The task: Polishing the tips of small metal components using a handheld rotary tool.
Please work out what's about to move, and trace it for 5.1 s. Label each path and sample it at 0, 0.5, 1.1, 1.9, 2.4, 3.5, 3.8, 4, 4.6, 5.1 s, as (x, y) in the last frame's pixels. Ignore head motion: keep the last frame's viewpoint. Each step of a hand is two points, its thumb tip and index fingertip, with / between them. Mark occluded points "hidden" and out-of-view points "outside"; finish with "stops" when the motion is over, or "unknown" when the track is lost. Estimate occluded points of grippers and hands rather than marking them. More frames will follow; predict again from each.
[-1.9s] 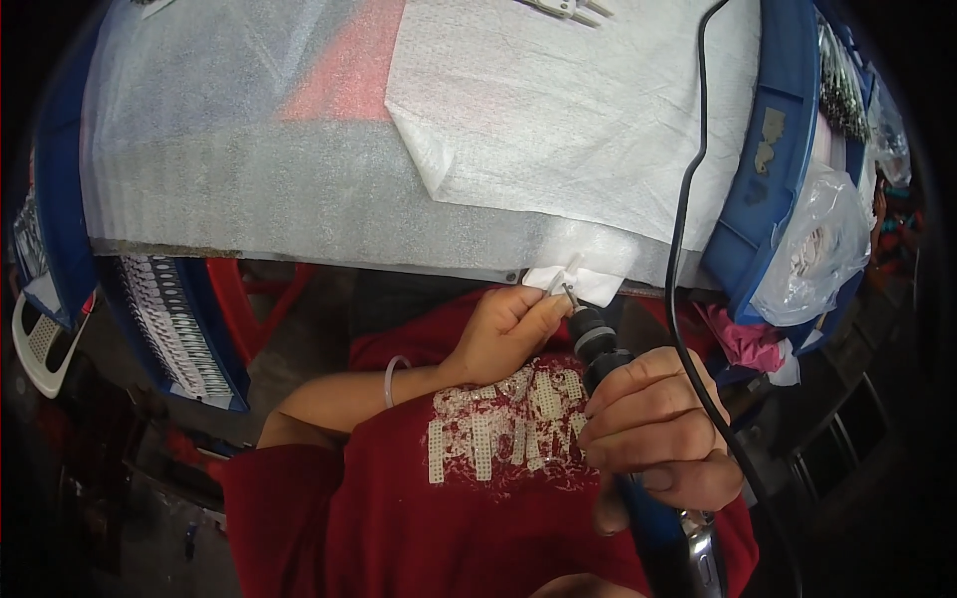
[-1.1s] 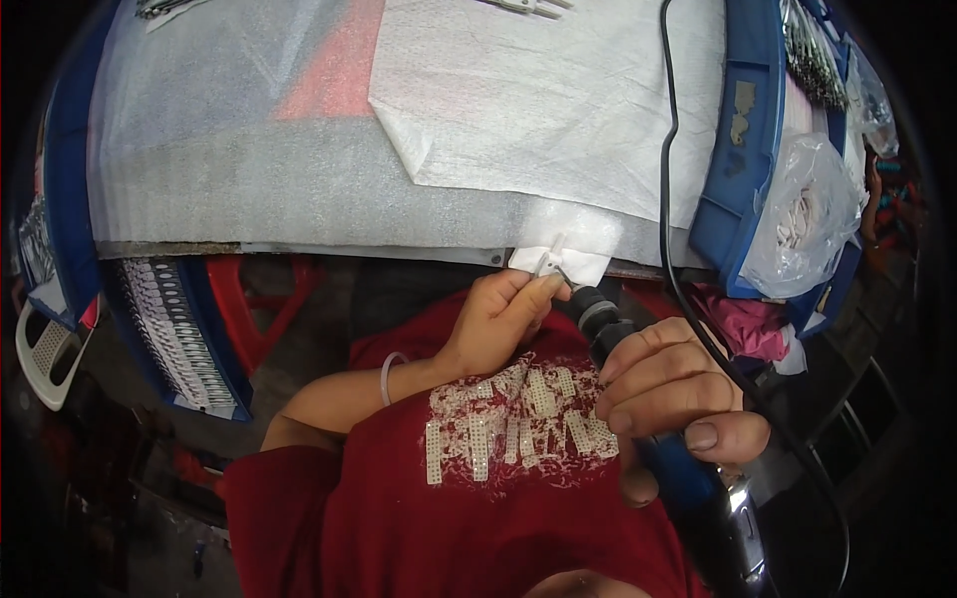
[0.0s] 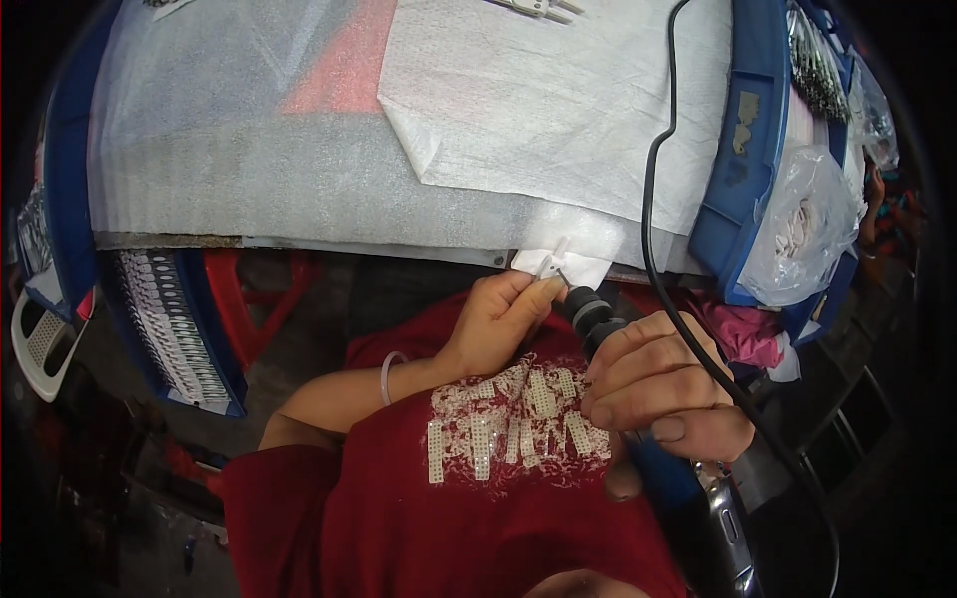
blue and black rotary tool: (661, 463) (665, 462) (658, 461) (668, 460) (698, 438) (764, 322) (721, 291) (716, 280) (765, 337) (616, 269)
metal compass with white head: (549, 269) (549, 267) (547, 266) (551, 269) (546, 266) outside hidden outside hidden hidden
left hand: (551, 285)/(564, 300) (552, 283)/(553, 311) (549, 282)/(549, 313) (554, 285)/(567, 302) (548, 277)/(564, 297) outside unknown
right hand: (591, 492)/(669, 432) (587, 504)/(685, 437) (588, 492)/(675, 431) (599, 502)/(695, 429) (649, 492)/(731, 401) (727, 338)/(730, 261) (642, 310)/(676, 249) (640, 303)/(672, 243) (739, 300)/(761, 268) (582, 287)/(617, 257)

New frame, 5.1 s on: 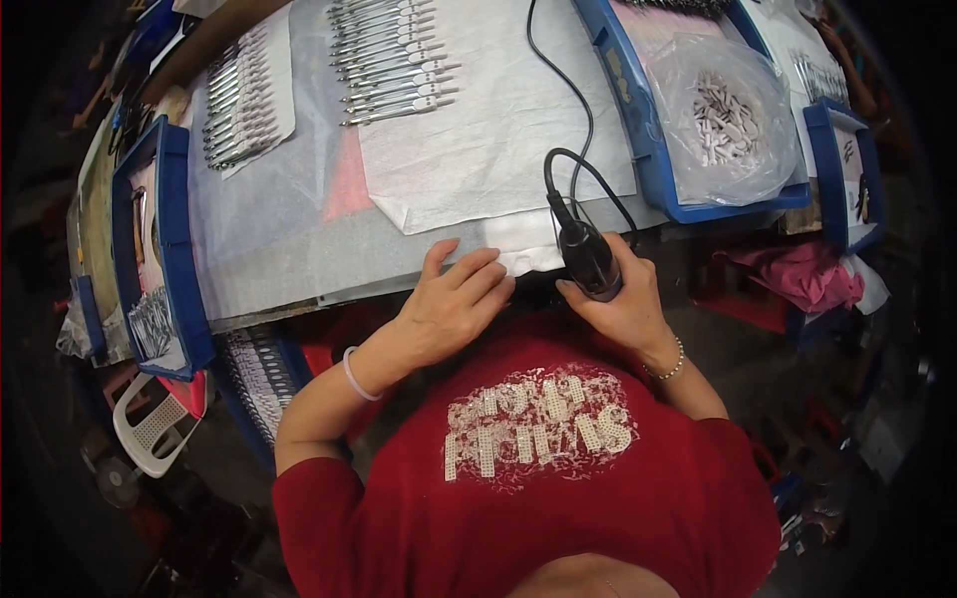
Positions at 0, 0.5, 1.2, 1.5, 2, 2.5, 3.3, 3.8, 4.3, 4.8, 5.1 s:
blue and black rotary tool: (588, 259) (694, 256) (667, 283) (655, 289) (633, 285) (594, 284) (622, 323) (549, 361) (533, 363) (526, 357) (526, 349)
metal compass with white head: (404, 111) (404, 111) (414, 107) (418, 123) (516, 296) (525, 289) (526, 277) (529, 276) (534, 275) (538, 281) (528, 275)
left hand: (497, 305)/(507, 283) (459, 258)/(469, 236) (410, 116)/(408, 101) (412, 133)/(406, 117) (514, 302)/(537, 301) (510, 274)/(544, 296) (530, 285)/(553, 291) (534, 286)/(555, 292) (539, 289)/(558, 296) (542, 298)/(559, 304) (536, 284)/(547, 309)
right hand: (565, 285)/(582, 248) (625, 266)/(645, 222) (592, 296)/(612, 244) (591, 299)/(609, 258) (573, 306)/(586, 249) (550, 315)/(558, 268) (614, 392)/(633, 263) (516, 400)/(544, 332) (493, 394)/(513, 342) (489, 390)/(504, 329) (501, 404)/(515, 308)

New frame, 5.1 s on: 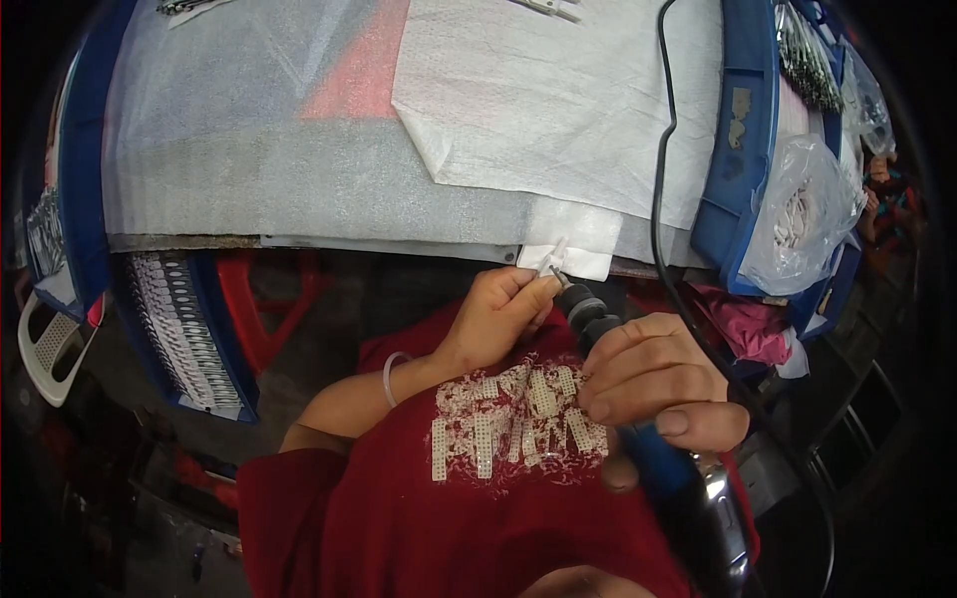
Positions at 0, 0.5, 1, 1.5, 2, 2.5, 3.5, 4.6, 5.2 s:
blue and black rotary tool: (658, 453) (663, 455) (653, 454) (661, 451) (654, 455) (644, 459) (671, 452) (757, 417) (725, 396)
metal compass with white head: (549, 265) (549, 267) (550, 270) (552, 266) (550, 267) (553, 271) (551, 269) (535, 296) hidden
right hand: (589, 486)/(674, 418) (610, 479)/(677, 426) (588, 464)/(636, 419) (594, 489)/(674, 416) (591, 497)/(667, 424) (577, 469)/(616, 428) (607, 489)/(688, 415) (712, 447)/(789, 372) (653, 377)/(735, 334)

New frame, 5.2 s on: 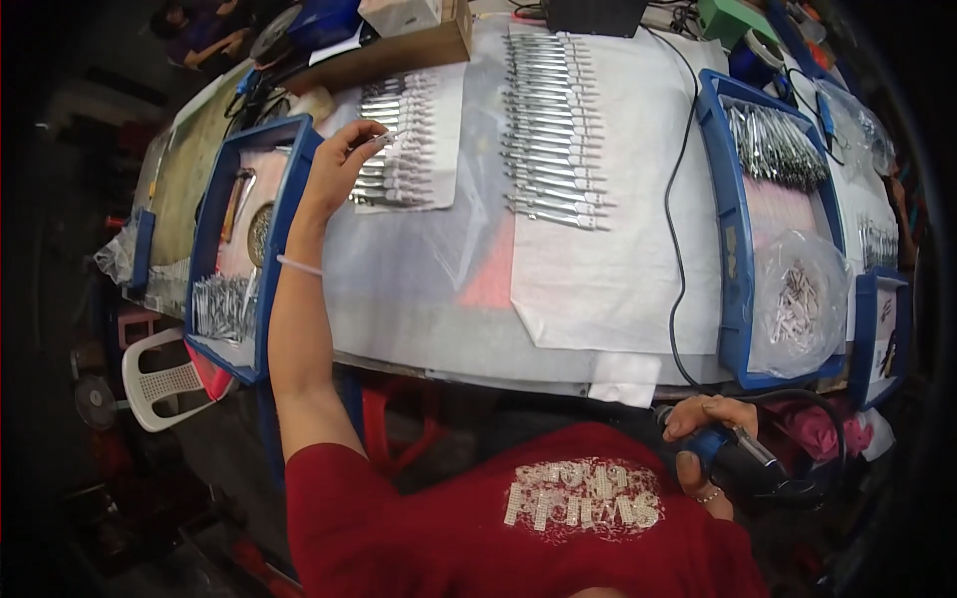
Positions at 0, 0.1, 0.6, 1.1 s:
blue and black rotary tool: (730, 456) (727, 451) (715, 438) (727, 455)
left hand: (378, 144)/(382, 134) (378, 139)/(382, 128) (382, 144)/(392, 136) (487, 170)/(495, 160)
right hand: (673, 455)/(719, 404) (668, 452)/(711, 400) (649, 435)/(685, 387) (658, 441)/(696, 396)

